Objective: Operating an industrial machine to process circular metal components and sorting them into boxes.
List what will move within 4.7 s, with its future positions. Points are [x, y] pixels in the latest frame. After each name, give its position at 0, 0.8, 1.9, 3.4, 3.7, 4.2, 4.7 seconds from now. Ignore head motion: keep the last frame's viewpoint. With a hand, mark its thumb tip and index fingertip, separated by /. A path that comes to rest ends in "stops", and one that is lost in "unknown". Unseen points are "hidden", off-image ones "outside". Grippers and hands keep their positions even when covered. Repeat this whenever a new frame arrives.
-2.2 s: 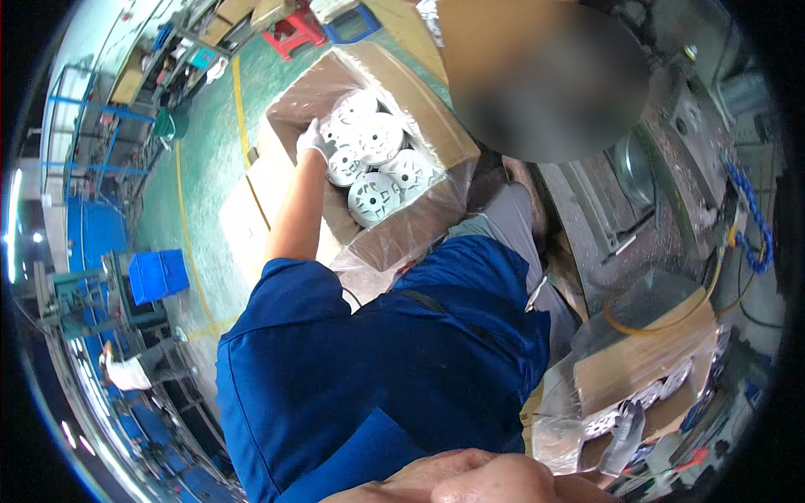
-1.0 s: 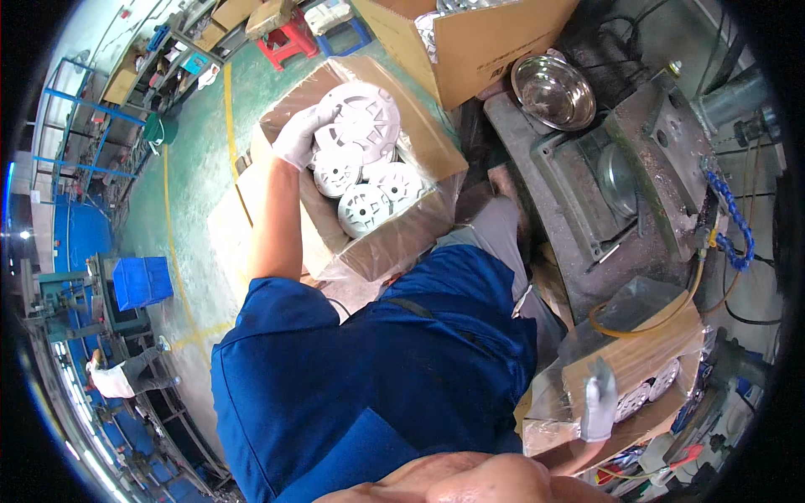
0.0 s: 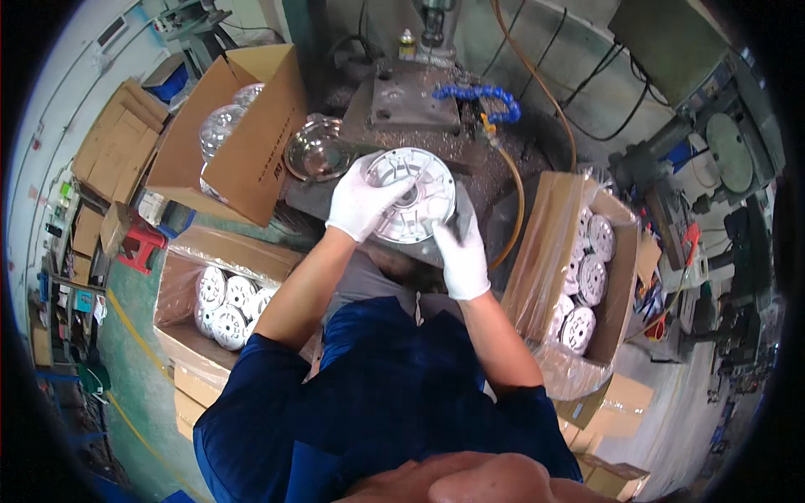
round silver metal disc: [409, 195] [402, 92] stops
left hand: [410, 178]/[386, 154] [399, 77]/[367, 72] [405, 79]/[374, 88] [394, 81]/[369, 87] [402, 84]/[372, 89] stops
right hand: [437, 223]/[457, 183] [466, 295]/[460, 284] [471, 305]/[472, 291] [479, 305]/[484, 294] [478, 303]/[482, 293] [475, 308]/[480, 293] [456, 311]/[462, 294]

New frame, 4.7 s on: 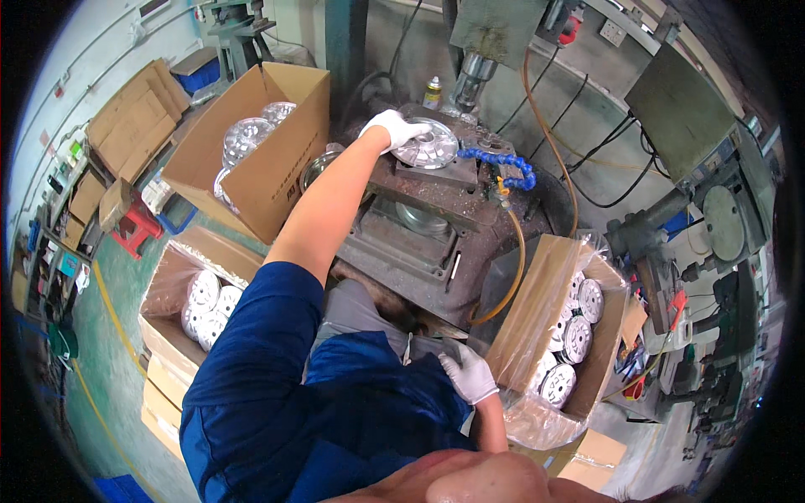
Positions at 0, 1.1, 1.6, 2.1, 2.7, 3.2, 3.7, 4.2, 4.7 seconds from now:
round silver metal disc: [424, 143] [398, 121] [401, 113] [417, 141] [415, 137] [346, 290] [594, 346] [568, 282] [572, 284]
left hand: [428, 132]/[400, 130] [411, 106]/[393, 113] [413, 102]/[392, 107] [428, 130]/[400, 129] [407, 107]/[393, 108] [363, 276]/[385, 296] [408, 292]/[412, 311] [317, 253]/[328, 266] [366, 265]/[368, 278]
right hand: [443, 358]/[451, 343] [370, 351]/[380, 339] [386, 378]/[394, 367] [419, 390]/[425, 380] [429, 374]/[435, 361] [433, 351]/[464, 310] [609, 356]/[606, 354] [575, 290]/[574, 297] [593, 318]/[594, 326]

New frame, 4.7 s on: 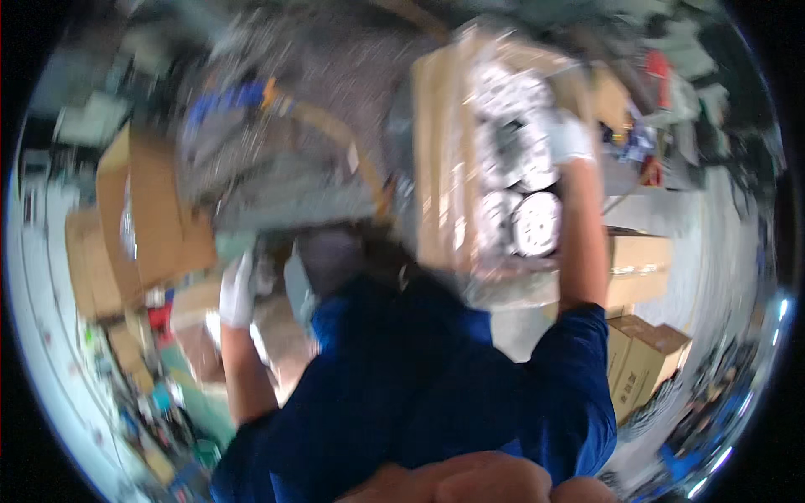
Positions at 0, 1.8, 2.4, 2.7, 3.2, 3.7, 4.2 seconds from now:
round silver metal disc: hidden [231, 286] [249, 213] [247, 221] [240, 199] [209, 115] [219, 104]
left hand: [247, 254]/[265, 255] [202, 293]/[210, 276] [231, 256]/[230, 218] [238, 231]/[210, 215] [235, 204]/[200, 191] [195, 104]/[175, 110] [206, 96]/[199, 116]
right hand: [545, 119]/[554, 125] [282, 244]/[285, 260] [296, 229]/[290, 224] [297, 273]/[280, 256] [264, 205]/[264, 200] [354, 263]/[351, 248] [387, 253]/[385, 239]

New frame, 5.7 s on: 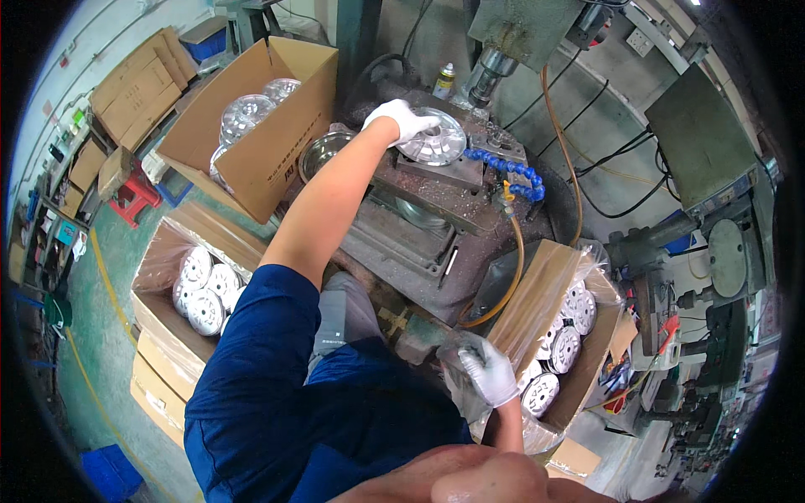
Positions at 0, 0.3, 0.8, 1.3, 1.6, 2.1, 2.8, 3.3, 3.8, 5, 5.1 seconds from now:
round silver metal disc: [430, 136] [429, 135] [433, 137] [416, 136] [417, 135] [425, 132] [357, 315] [548, 341] hidden hidden hidden
left hand: [438, 123]/[403, 116] [439, 123]/[403, 116] [439, 124]/[407, 124] [424, 123]/[398, 117] [424, 120]/[399, 115] [430, 112]/[401, 111] [380, 291]/[391, 299] [353, 253]/[365, 269] [235, 241]/[247, 242] [191, 268]/[193, 276] [180, 266]/[185, 270]
right hand: [461, 353]/[468, 339] [463, 360]/[470, 345] [457, 353]/[467, 334] [433, 356]/[437, 334] [433, 358]/[439, 336] [448, 367]/[459, 346] [431, 351]/[446, 318] [570, 348]/[569, 346] [554, 330]/[556, 329] [583, 293]/[584, 281] [575, 299]/[574, 286]

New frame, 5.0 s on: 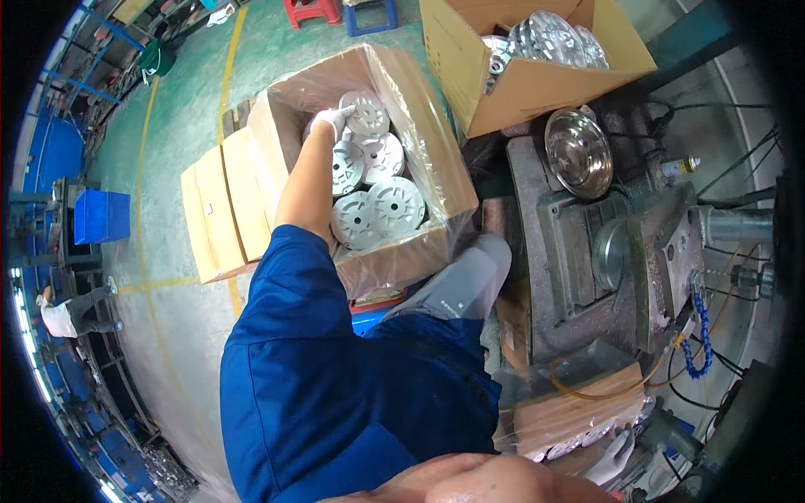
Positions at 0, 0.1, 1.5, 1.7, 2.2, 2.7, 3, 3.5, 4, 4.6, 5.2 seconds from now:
round silver metal disc: [364, 116] [360, 115] [668, 226] stops
left hand: [351, 108]/[345, 116] [348, 104]/[348, 108] [685, 229]/[678, 182] [691, 236]/[676, 188] [682, 227]/[657, 186] [691, 226]/[670, 185] [683, 225]/[659, 188] [684, 225]/[665, 186] [684, 227]/[667, 186] [682, 225]/[663, 182] [692, 197]/[676, 171]
right hand: [625, 436]/[631, 427] [621, 438]/[627, 426] [536, 403]/[539, 386] [530, 408]/[533, 393] [528, 410]/[531, 399] [526, 413]/[531, 400] [525, 411]/[530, 402] [525, 410]/[530, 401] [527, 414]/[535, 401] stops

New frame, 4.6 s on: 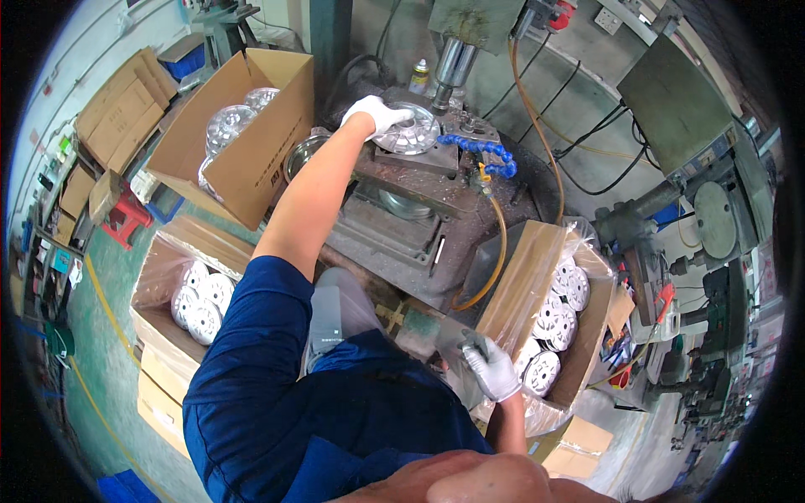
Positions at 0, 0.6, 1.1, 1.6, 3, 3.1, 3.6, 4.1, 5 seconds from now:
round silver metal disc: [405, 128] [408, 125] [255, 201] [515, 345] hidden hidden hidden hidden hidden
round silver metal disc: hidden hidden hidden hidden [200, 329] [216, 322] [210, 314] [303, 242] [393, 151]
left hand: [412, 117]/[379, 113] [397, 95]/[377, 96] [267, 192]/[294, 186] [440, 296]/[440, 303] [179, 319]/[177, 327] [208, 312]/[204, 316] [202, 310]/[197, 308] [273, 255]/[274, 244] [397, 138]/[373, 119]
right hand: [465, 351]/[467, 342] [469, 352]/[472, 338] [466, 356]/[474, 338] [535, 350]/[541, 331] [539, 320]/[534, 319] [528, 330]/[527, 323] [520, 332]/[521, 321] [452, 292]/[421, 309] [443, 302]/[449, 275]

